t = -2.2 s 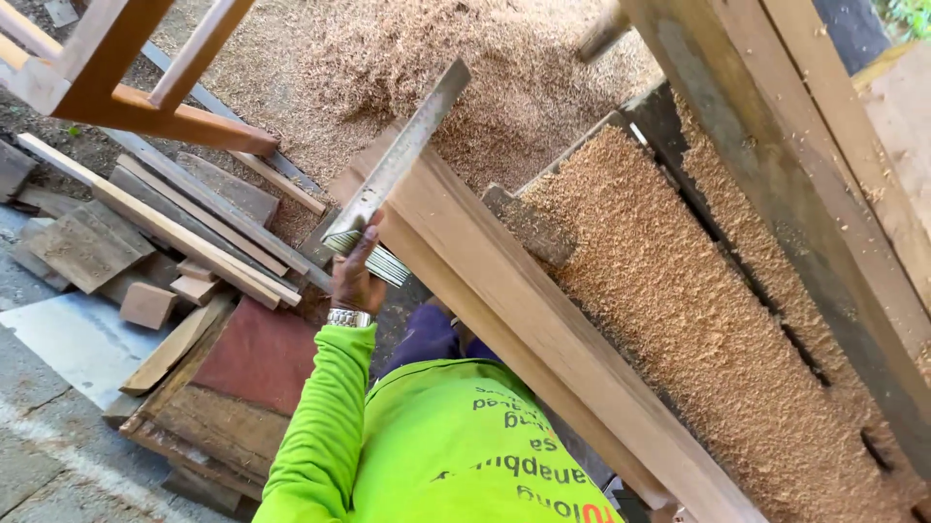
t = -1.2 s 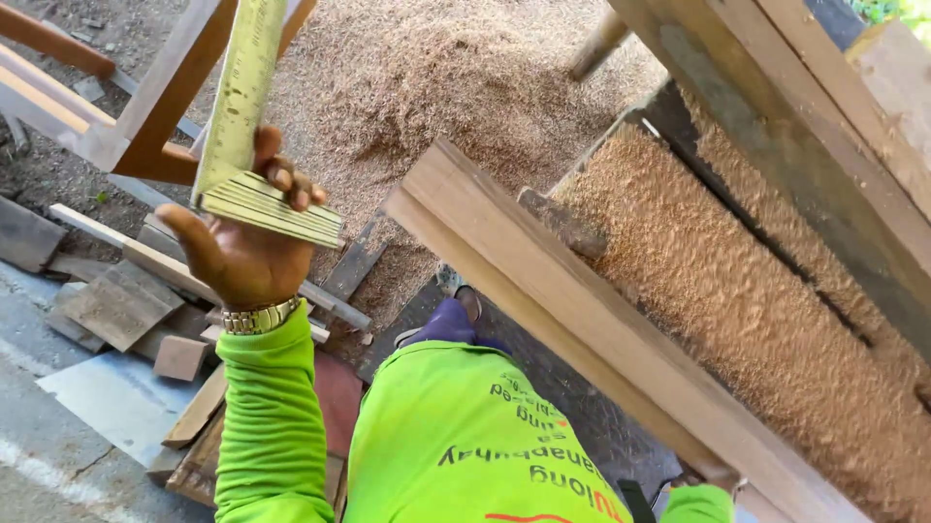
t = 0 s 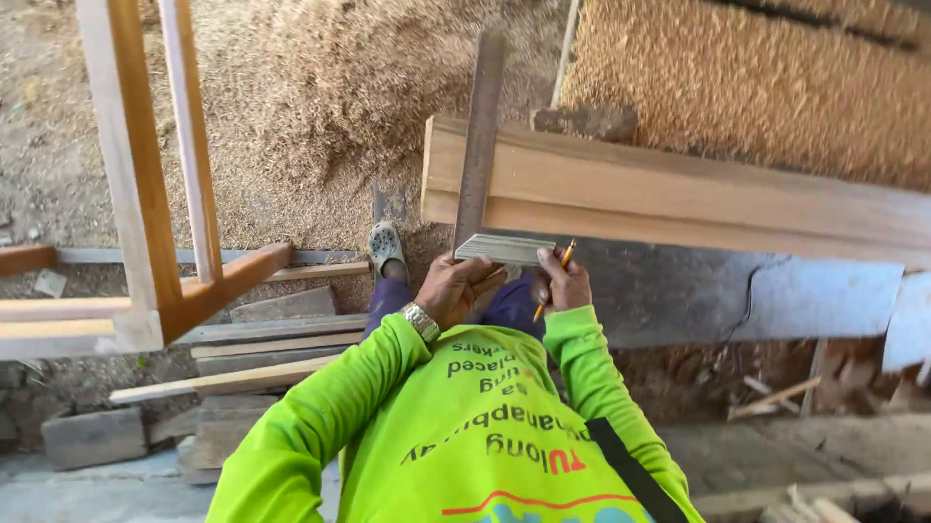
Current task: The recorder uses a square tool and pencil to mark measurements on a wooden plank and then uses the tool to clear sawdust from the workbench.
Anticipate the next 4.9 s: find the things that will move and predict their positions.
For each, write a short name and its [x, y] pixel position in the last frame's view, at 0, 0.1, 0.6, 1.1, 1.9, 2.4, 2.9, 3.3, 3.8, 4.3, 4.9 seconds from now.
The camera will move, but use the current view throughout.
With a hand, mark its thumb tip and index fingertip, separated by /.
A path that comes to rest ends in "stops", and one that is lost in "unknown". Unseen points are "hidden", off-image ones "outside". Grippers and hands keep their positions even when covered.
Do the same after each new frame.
metal try square: [474, 182] [474, 180] [476, 176] [477, 174] [478, 174] [368, 176] [369, 191] [288, 182] stops
yellow pencil: [554, 279] [552, 280] [555, 275] [557, 275] [559, 277] [514, 276] [553, 287] [514, 285] [492, 274] [485, 266] [482, 266]
left hand: [485, 262]/[492, 257] [485, 262]/[492, 258] [485, 251]/[491, 249] [485, 249]/[491, 248] [485, 248]/[495, 249] [347, 165]/[395, 147] [414, 205]/[416, 185] [411, 218]/[420, 184] [409, 207]/[421, 176] stops
right hand: [543, 253]/[544, 257] [541, 250]/[543, 253] [544, 250]/[544, 244] [544, 250]/[542, 242] [549, 254]/[545, 246] [485, 270]/[478, 259] [580, 281]/[537, 266] [491, 261]/[491, 252] [472, 249]/[477, 239] [465, 245]/[475, 236] [464, 245]/[473, 233]

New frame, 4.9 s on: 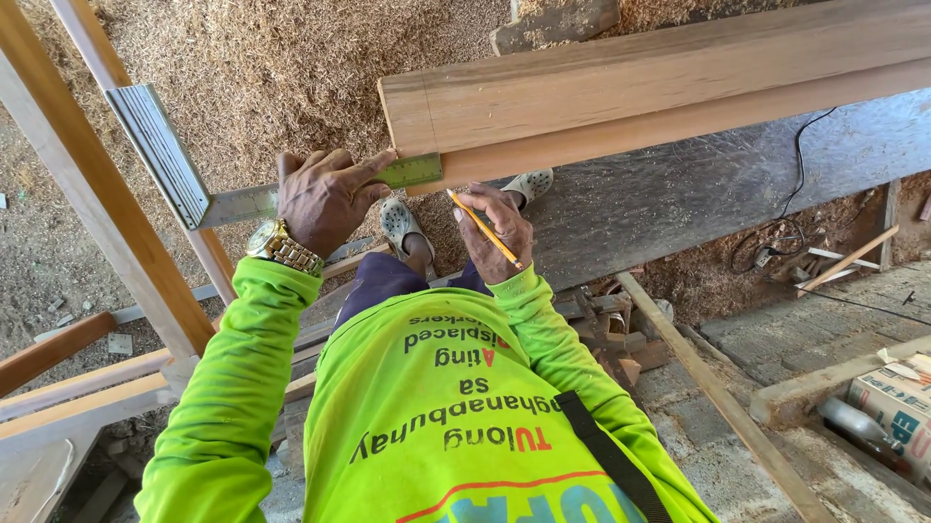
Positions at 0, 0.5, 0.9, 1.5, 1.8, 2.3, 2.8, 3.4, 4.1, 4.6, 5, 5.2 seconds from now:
metal try square: [259, 202] [260, 202] [261, 202] [260, 201] [261, 202] [260, 204] [336, 197] [391, 239] [474, 204] [590, 217] [576, 194] [524, 192]
yellow pencil: [484, 228] [473, 227] [472, 224] [472, 223] [470, 222] [468, 212] [479, 170] [527, 263] [608, 186] [566, 285] [588, 216] [597, 188]
left hand: [392, 194]/[393, 153] [389, 193]/[391, 153] [389, 193]/[393, 154] [388, 194]/[391, 155] [387, 193]/[391, 155] [389, 191]/[388, 151] [368, 207]/[355, 155] [262, 193]/[309, 199] [431, 272]/[424, 246] [504, 292]/[510, 256] [532, 282]/[549, 244] [524, 262]/[540, 214]
right hand: [460, 212]/[465, 197] [448, 211]/[453, 198] [449, 209]/[454, 194] [448, 210]/[451, 193] [447, 210]/[451, 193] [449, 202]/[448, 185] [441, 173]/[459, 180] [489, 270]/[486, 239] [572, 192]/[554, 195] [535, 267]/[525, 253] [604, 211]/[600, 196] [587, 194]/[581, 180]

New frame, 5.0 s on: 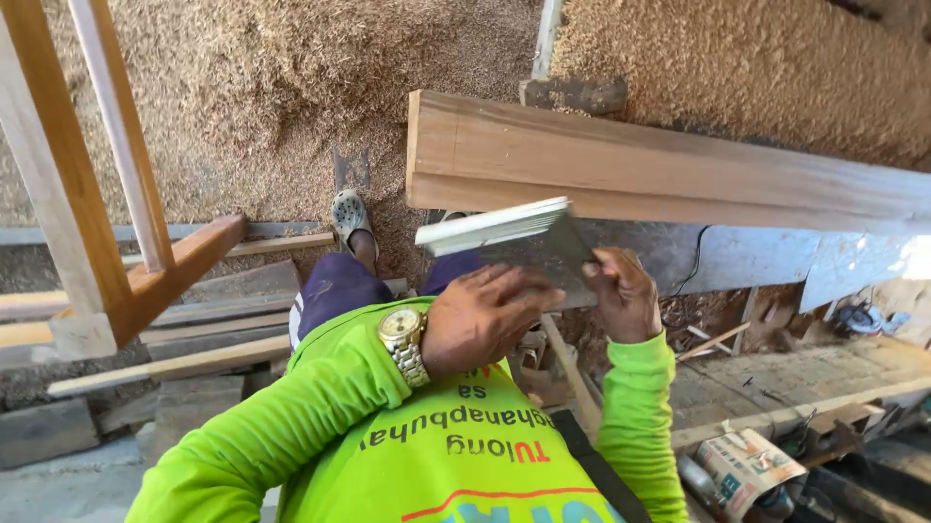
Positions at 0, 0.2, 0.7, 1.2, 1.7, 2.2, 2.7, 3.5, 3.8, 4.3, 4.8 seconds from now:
metal try square: [567, 244] [520, 229] [531, 197] [522, 192] [513, 196] [505, 198] [509, 199] [497, 201] [499, 201] [505, 191] [490, 196]
yellow pencil: [570, 265] [579, 242] [571, 181] [566, 215] [560, 212] [553, 207] stops
left hand: [525, 316]/[554, 287] [513, 294]/[539, 255] [554, 231]/[502, 192] [549, 217]/[491, 191] [462, 249]/[437, 248] [455, 243]/[460, 245] [456, 241]/[458, 239] [453, 247]/[448, 240] [453, 249]/[451, 243] [457, 263]/[431, 258] [514, 242]/[493, 196]
right hand: [588, 266]/[587, 252] [569, 245]/[566, 231] [566, 198]/[565, 185] [571, 216]/[562, 196] [564, 217]/[556, 193] [554, 219]/[548, 191] [553, 214]/[546, 191] stops

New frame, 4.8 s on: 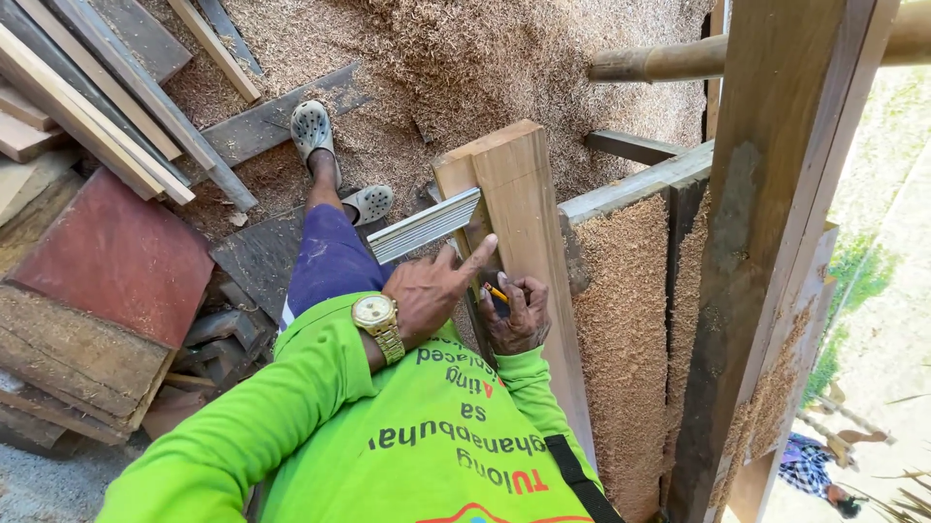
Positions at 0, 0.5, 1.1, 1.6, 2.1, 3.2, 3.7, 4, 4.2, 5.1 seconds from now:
metal try square: [474, 232] [475, 222] [464, 216] [468, 216] [473, 210] [469, 211] [473, 207] [470, 208] [467, 208] [491, 275]
yellow pencil: [499, 295] [498, 294] hidden hidden [636, 280] [495, 159] [520, 155] [507, 165] [488, 171] [510, 311]
left hand: [451, 279]/[484, 234] [471, 269]/[471, 252] [493, 288]/[497, 250] [496, 277]/[508, 244] [490, 275]/[500, 248] [486, 280]/[478, 275] [487, 277]/[480, 269] [488, 275]/[483, 265] [486, 275]/[481, 268] [475, 268]/[486, 246]
right hand: [486, 291]/[503, 277] [482, 293]/[502, 277] [481, 300]/[503, 287] [481, 300]/[506, 288] [650, 270]/[611, 267] [465, 180]/[473, 170] [488, 171]/[495, 165] [481, 177]/[492, 169] [471, 180]/[485, 168] [488, 318]/[518, 296]

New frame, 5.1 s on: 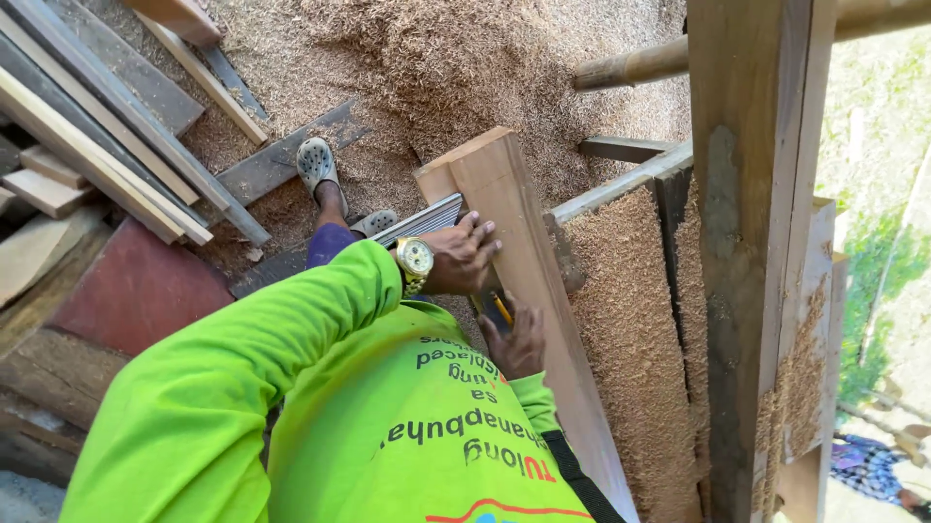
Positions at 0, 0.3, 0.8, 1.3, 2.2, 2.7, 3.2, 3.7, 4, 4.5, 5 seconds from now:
metal try square: [480, 276] [481, 273] [572, 169] [479, 149] [627, 322] [642, 324] [640, 290] [633, 281] [638, 283] [576, 168] [471, 172]
yellow pencil: [502, 309] [498, 313] [681, 349] [545, 251] [606, 435] [632, 432] [667, 398] [671, 380] [665, 383] [728, 218] [608, 97]
long rebated wooden plank: [553, 323] [553, 323] [553, 323] [553, 323] [614, 403] [614, 431] [607, 376] [583, 365] [583, 360] [574, 319] [563, 276]
left hand: [464, 271]/[472, 249] [458, 275]/[460, 259] [533, 202]/[555, 173] [492, 146]/[493, 111] [474, 216]/[477, 211] [467, 204]/[459, 212] [543, 212]/[522, 204] [564, 226]/[472, 173] [561, 216]/[475, 164] [559, 214]/[473, 166] [560, 218]/[502, 184]
right hand: [482, 318]/[508, 294] [497, 319]/[510, 294] [683, 303]/[702, 281] [585, 220]/[509, 209] [593, 405]/[584, 411] [619, 401]/[611, 406] [636, 369]/[642, 375] [644, 355]/[640, 355] [648, 358]/[643, 364] [683, 220]/[676, 215] [574, 131]/[567, 138]

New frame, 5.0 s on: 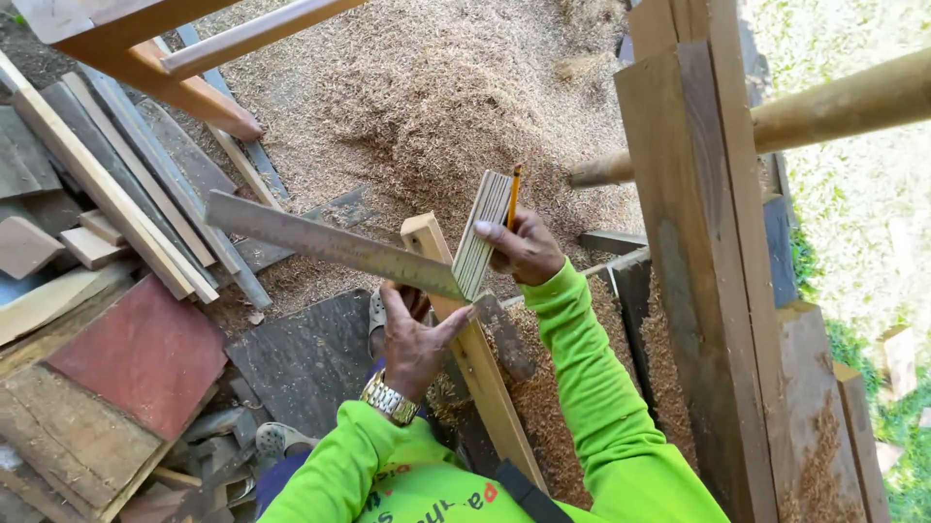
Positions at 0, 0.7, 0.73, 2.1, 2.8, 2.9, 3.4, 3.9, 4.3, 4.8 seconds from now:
metal try square: [381, 260] [373, 254] [369, 254] [371, 249] [370, 248] [370, 249] [368, 250] [364, 248] stops
yellow pencil: [514, 200] [510, 211] [509, 210] [507, 236] [508, 236] [508, 237] [506, 237] [542, 217] [521, 263] [498, 267]
left hand: [471, 310]/[416, 273] [474, 294]/[416, 285] stops
right hand: [480, 229]/[479, 235] [472, 231]/[472, 233] [473, 231]/[473, 233] [465, 270]/[460, 267] [467, 269]/[458, 264] [466, 270]/[458, 264] [465, 270]/[461, 268] [520, 233]/[504, 238] [488, 261]/[478, 249] [467, 264]/[460, 253]

